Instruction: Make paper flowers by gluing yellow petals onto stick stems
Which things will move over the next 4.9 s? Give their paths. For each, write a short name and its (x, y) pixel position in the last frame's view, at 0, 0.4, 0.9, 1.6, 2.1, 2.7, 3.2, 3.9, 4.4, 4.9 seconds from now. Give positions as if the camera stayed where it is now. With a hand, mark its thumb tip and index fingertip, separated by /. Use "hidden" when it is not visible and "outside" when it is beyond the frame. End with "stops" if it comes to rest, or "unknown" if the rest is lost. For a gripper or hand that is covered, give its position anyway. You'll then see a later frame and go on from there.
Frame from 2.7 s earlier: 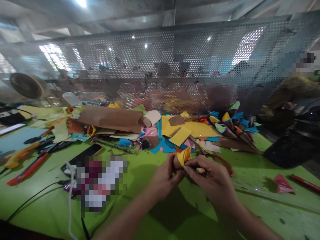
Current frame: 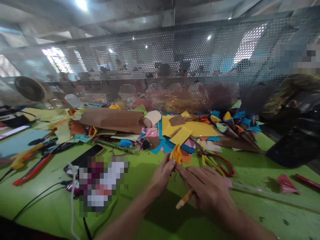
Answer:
yellow paper flower with brown base: (176, 156) (174, 155) (176, 156) (170, 154) (168, 154) (166, 152) (166, 151) (171, 156) stops
short wooden stick: (185, 199) (201, 182) (200, 183) (207, 180) (167, 186) stops
pink hot glue gun: hidden hidden hidden hidden hidden (219, 187) (222, 186) (229, 185) (216, 183) (214, 183)
left hand: (174, 158)/(178, 158) (171, 156)/(175, 157) (172, 158)/(177, 161) (165, 157)/(171, 153) (165, 156)/(171, 150) (164, 156)/(169, 158) (162, 155)/(170, 153) (168, 159)/(173, 156) (169, 160)/(173, 155) (170, 161)/(174, 155)
right hand: (190, 179)/(176, 167) (190, 168)/(183, 165) (189, 169)/(182, 168) (189, 166)/(185, 160) (184, 184)/(173, 160) (221, 190)/(232, 199) unknown

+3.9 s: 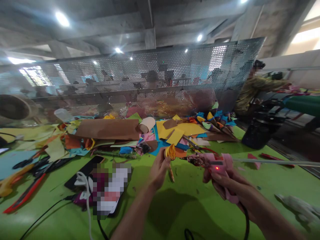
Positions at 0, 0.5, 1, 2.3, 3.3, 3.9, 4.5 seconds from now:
pink hot glue gun: (216, 164) (207, 165) stops
right hand: (211, 172)/(205, 176) (201, 174)/(201, 182) (200, 175)/(212, 187) (200, 174)/(210, 183) (199, 173)/(206, 182) (199, 174)/(208, 183) (200, 174)/(213, 189)

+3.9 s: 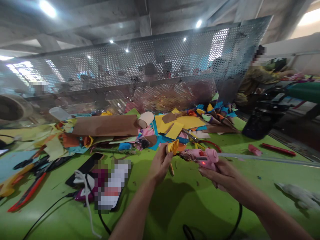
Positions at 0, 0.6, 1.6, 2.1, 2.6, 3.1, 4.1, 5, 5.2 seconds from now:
pink hot glue gun: (203, 159) (205, 159) (206, 172) (205, 176) stops
right hand: (198, 167)/(207, 176) (199, 168)/(213, 181) (209, 167)/(210, 169) (183, 156)/(176, 157) (184, 156)/(177, 158) (188, 158)/(179, 160) (187, 158)/(178, 157) (189, 155)/(182, 154) (193, 155)/(191, 157)

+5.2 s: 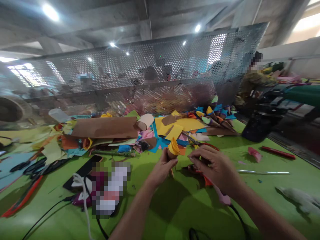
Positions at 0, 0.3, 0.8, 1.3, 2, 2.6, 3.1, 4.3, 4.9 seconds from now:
pink hot glue gun: (206, 176) (209, 173) (208, 173) (222, 166) (215, 161) (213, 162) (208, 163) (208, 161) (206, 161)
left hand: (178, 160)/(175, 150) (178, 157)/(172, 152) (177, 157)/(172, 148) (178, 158)/(173, 146) (180, 161)/(179, 150) (181, 160)/(178, 150) (178, 156)/(177, 152) (177, 155)/(177, 152) (176, 153)/(176, 152)
right hand: (193, 158)/(191, 160) (208, 173)/(219, 181) (214, 184)/(218, 184) (223, 181)/(222, 180) (210, 167)/(209, 173) (206, 168)/(205, 173) (201, 170)/(202, 172) (204, 168)/(211, 174) (203, 169)/(203, 170)

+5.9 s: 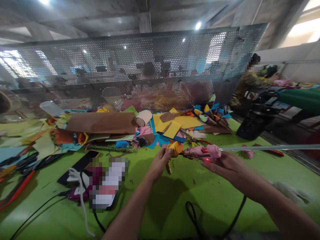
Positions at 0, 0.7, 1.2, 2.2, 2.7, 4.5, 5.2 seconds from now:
yellow paper flower with brown base: (174, 149) (174, 149) (169, 149) (172, 148) (172, 148) hidden (159, 145)
pink hot glue gun: (206, 155) (209, 155) (207, 170) (202, 172) stops
left hand: (171, 147)/(174, 150) (169, 146)/(173, 152) (163, 146)/(170, 152) (166, 145)/(174, 154) (166, 145)/(174, 153) unknown
right hand: (201, 161)/(213, 170) (204, 162)/(203, 165) (204, 170)/(217, 183) (182, 155)/(177, 155) (180, 154)/(177, 156) (184, 154)/(179, 153) (185, 146)/(182, 146)

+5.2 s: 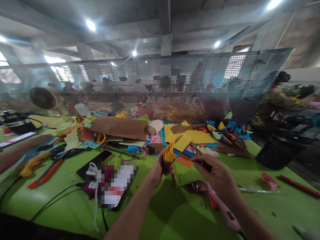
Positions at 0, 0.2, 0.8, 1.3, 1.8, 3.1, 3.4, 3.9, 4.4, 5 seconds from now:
yellow paper flower with brown base: (169, 156) (170, 158) (171, 166) (175, 171) (172, 173) (174, 177) stops
pink hot glue gun: (211, 193) (211, 193) (211, 193) (212, 191) (213, 190) (217, 188) (216, 189) (217, 190) (217, 188) (221, 190)
left hand: (167, 151)/(171, 158) (166, 149)/(170, 162) (170, 155)/(171, 162) (170, 153)/(172, 165) (167, 153)/(172, 167) (171, 153)/(175, 174) stops
right hand: (195, 162)/(191, 161) (197, 163)/(194, 161) (198, 165)/(195, 164) (217, 197)/(225, 206) (221, 201)/(220, 198) (210, 197)/(205, 194) (209, 198)/(205, 189) (211, 200)/(207, 183) (208, 198)/(203, 183) (215, 200)/(210, 182)

